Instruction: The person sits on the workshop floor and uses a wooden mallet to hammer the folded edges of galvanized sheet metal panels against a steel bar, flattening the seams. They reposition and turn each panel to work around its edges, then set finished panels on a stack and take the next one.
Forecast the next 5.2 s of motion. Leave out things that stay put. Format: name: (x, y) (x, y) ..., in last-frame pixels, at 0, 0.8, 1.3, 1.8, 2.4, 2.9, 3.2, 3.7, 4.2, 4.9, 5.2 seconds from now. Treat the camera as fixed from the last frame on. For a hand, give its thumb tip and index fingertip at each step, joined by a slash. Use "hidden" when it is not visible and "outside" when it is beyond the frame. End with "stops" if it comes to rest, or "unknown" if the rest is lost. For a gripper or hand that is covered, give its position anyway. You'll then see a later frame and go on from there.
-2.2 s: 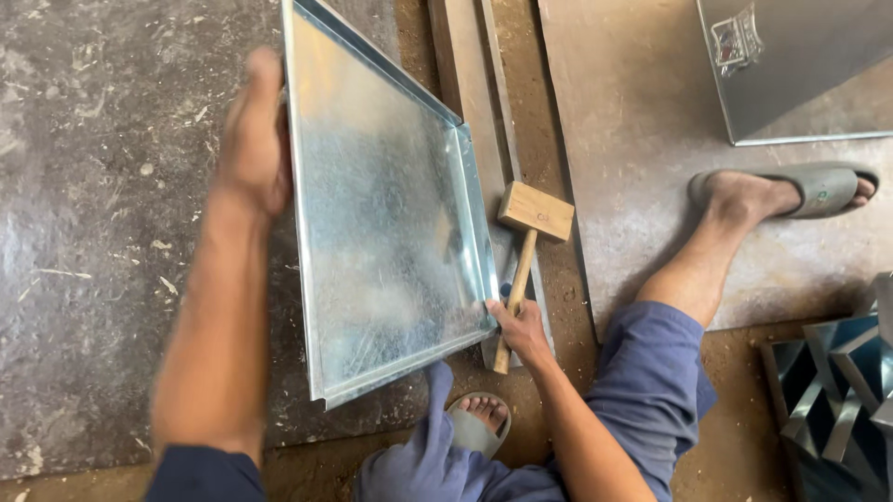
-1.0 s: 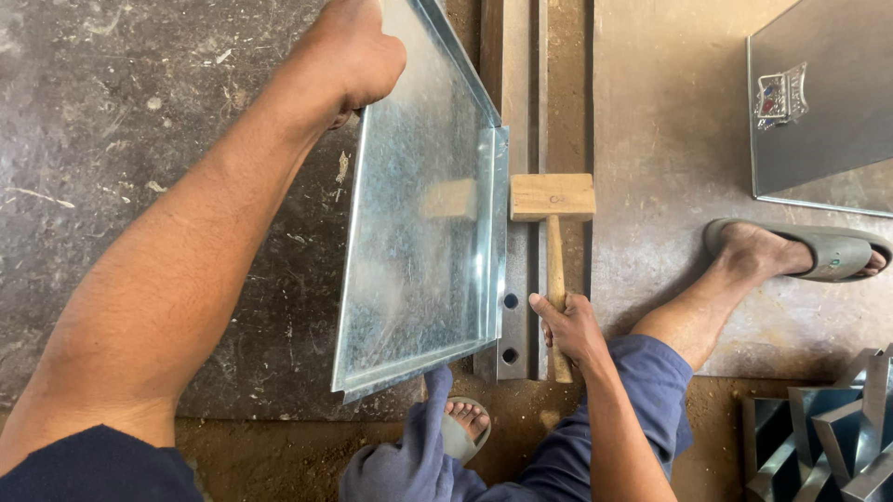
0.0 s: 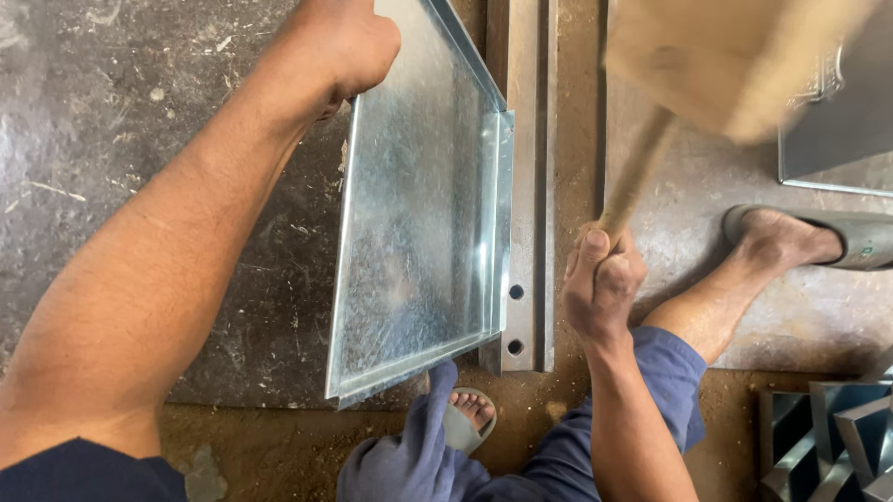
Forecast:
wooden mallet: (698, 77) (541, 219) (580, 143) (689, 92) (586, 138) (564, 214) (562, 215) (576, 217) (581, 182) (581, 258) (562, 280)
galvanized panel with folded edges: (423, 209) (416, 199) (409, 202) (392, 203) (390, 207) (387, 210) (384, 207) (399, 199) (402, 197) (392, 202) (385, 191)
left hand: (367, 35)/(379, 24) (351, 45)/(355, 45) (336, 55)/(332, 5) (312, 95)/(300, 49) (305, 106)/(293, 66) (319, 130)/(313, 102) (315, 255)/(300, 214) (315, 239)/(305, 198) (313, 238)/(300, 200) (303, 241)/(298, 196) (292, 238)/(285, 201)
right hand: (581, 236)/(566, 261) (564, 307)/(559, 329) (576, 246)/(561, 274) (589, 229)/(566, 259) (574, 227)/(566, 261) (502, 306)/(524, 329) (505, 303)/(523, 326) (561, 308)/(560, 332) (569, 286)/(554, 307) (564, 369)/(556, 385) (557, 390)/(550, 409)

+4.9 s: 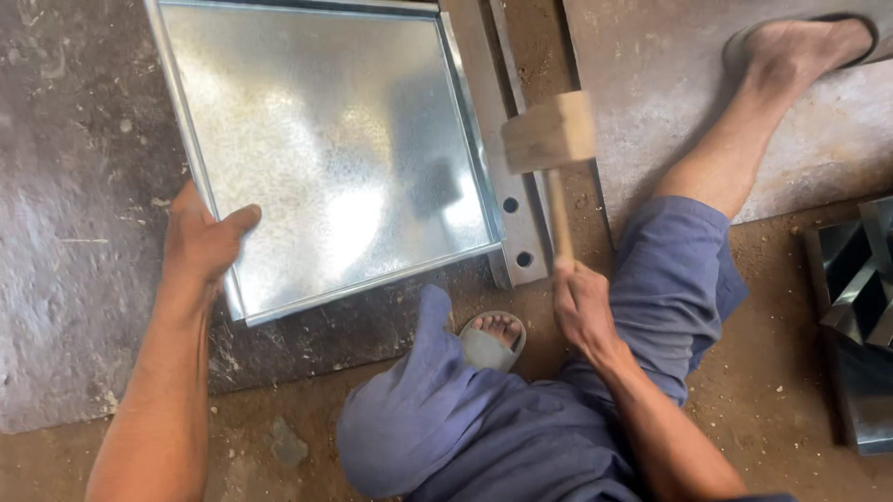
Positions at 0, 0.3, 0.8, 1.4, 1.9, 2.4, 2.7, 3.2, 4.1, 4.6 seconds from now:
wooden mallet: (550, 151) (542, 182) (550, 216) (529, 190) (648, 90) (515, 53) (499, 32) outside (505, 77) (525, 175)
galvanized panel with folded edges: (335, 151) (332, 144) (355, 148) (335, 148) (334, 148) (338, 156) (341, 158) (341, 158) (334, 150) (329, 138)
left hand: (258, 212)/(240, 171) (256, 215)/(239, 183) (260, 209)/(241, 175) (258, 209)/(242, 176) (260, 214)/(244, 183) (259, 211)/(244, 180) (257, 209)/(242, 181) (255, 208)/(245, 187) (254, 213)/(241, 190) (253, 210)/(238, 182)
right hand: (560, 270)/(557, 289) (562, 294)/(562, 315) (554, 311)/(553, 339) (557, 285)/(557, 309) (567, 217)/(554, 245) (533, 166)/(535, 201) (521, 136)/(523, 170) (527, 92)/(521, 138) (530, 177)/(529, 215) (549, 270)/(554, 297)

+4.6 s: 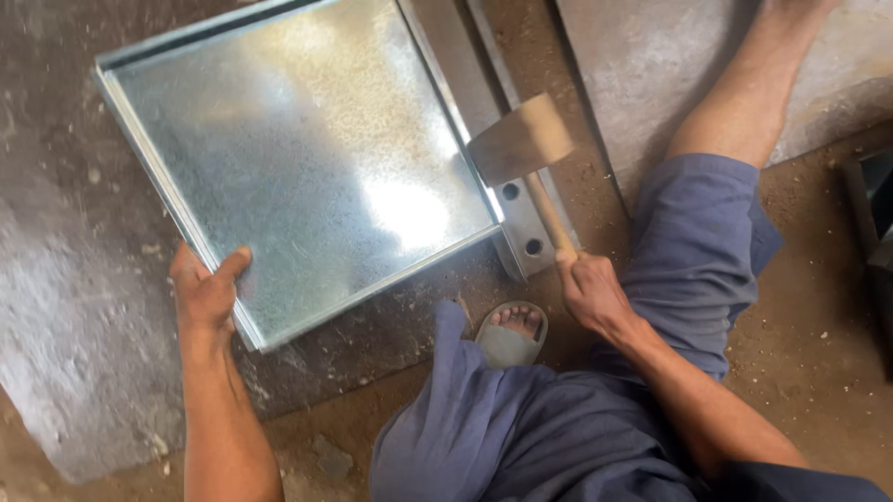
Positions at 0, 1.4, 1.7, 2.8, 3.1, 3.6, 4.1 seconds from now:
wooden mallet: (523, 156) (547, 141) (551, 182) (625, 176) (609, 176) (642, 184) (549, 77)
galvanized panel with folded edges: (307, 153) (343, 146) (342, 154) (341, 152) (338, 155) (342, 152) (361, 145)
left hand: (245, 250)/(223, 222) (405, 168)/(390, 153) (462, 118)/(461, 85) (461, 115)/(461, 110) (461, 112)/(461, 107) (467, 114)/(463, 107) (460, 91)/(448, 61)
right hand: (565, 255)/(573, 281) (554, 240)/(577, 268) (568, 280)/(581, 307) (605, 301)/(594, 324) (608, 292)/(599, 321) (628, 294)/(617, 320) (535, 156)/(544, 169)

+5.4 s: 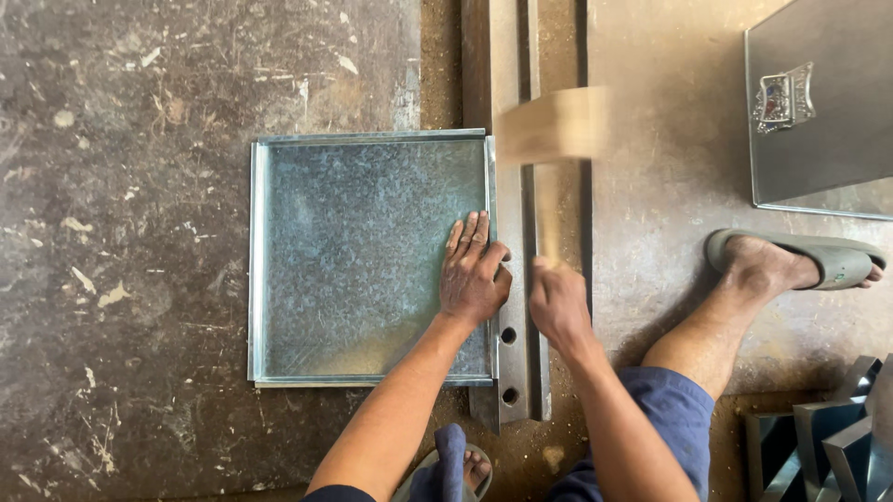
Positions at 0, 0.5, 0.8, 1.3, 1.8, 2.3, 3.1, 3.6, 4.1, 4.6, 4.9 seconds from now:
wooden mallet: (551, 142) (660, 133) (599, 144) (540, 153) (617, 164) (713, 224) (649, 356) (624, 363) (551, 365) (708, 361) (666, 320)
left hand: (498, 265)/(501, 253) (497, 262)/(498, 252) (499, 264)/(498, 255) (498, 260)/(498, 253) (495, 248)/(488, 222) (463, 239)/(455, 202) stops
right hand: (551, 255)/(546, 291) (576, 254)/(557, 276) (565, 251)/(552, 274) (566, 247)/(554, 269) (583, 283)/(565, 312) (587, 329)/(564, 350) (574, 442)/(560, 448) (574, 462)/(552, 484) (559, 468)/(542, 498) (589, 440)/(563, 454) (586, 409)/(558, 428)

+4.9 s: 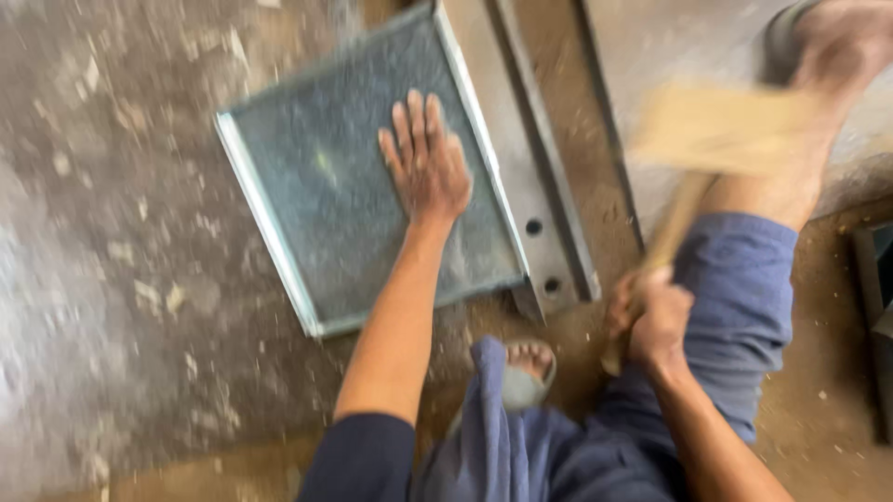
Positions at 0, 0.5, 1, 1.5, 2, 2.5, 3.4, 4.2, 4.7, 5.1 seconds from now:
wooden mallet: (717, 146) (621, 119) (652, 59) (553, 45) outside (520, 13) (562, 209) (553, 192) (558, 186) hidden
galvanized panel with folded edges: (374, 179) (376, 172) (379, 179) (378, 180) (380, 184) (379, 184) (361, 173) (139, 279) (138, 340) outside
left hand: (451, 141)/(428, 99) (450, 140)/(426, 98) (450, 142)/(426, 100) (450, 141)/(423, 98) (450, 139)/(422, 98) (448, 139)/(419, 98) (510, 188)/(465, 145) (28, 376)/(24, 354) (52, 410)/(14, 404) outside
right hand: (636, 275)/(610, 302) (602, 242)/(591, 273) (601, 198)/(584, 232) (571, 166)/(564, 201) (573, 130)/(562, 165) (553, 124)/(550, 164) (585, 278)/(593, 316) (586, 273)/(598, 287) (610, 276)/(628, 285) (598, 260)/(615, 271)

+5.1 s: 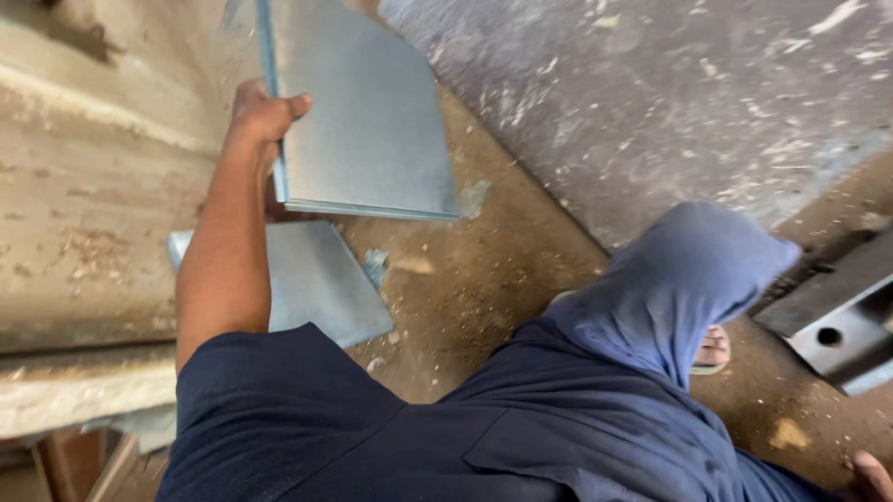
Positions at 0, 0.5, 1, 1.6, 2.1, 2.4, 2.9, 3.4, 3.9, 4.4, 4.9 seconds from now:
galvanized panel with folded edges: (360, 119) (285, 265) (293, 286) hidden hidden hidden hidden hidden hidden hidden hidden
left hand: (309, 101)/(302, 90) (234, 264)/(212, 267) (296, 211)/(264, 180) (736, 230)/(760, 219) (703, 285)/(747, 291) (703, 297)/(744, 312) (719, 344)/(758, 357) (797, 323)/(832, 328) (771, 152)/(802, 173) (742, 157)/(743, 164) (754, 264)/(747, 282)
right hand: (850, 429)/(839, 456) (855, 431)/(846, 458) (857, 425)/(850, 449) outside outside outside outside outside outside (846, 336)/(860, 334) outside

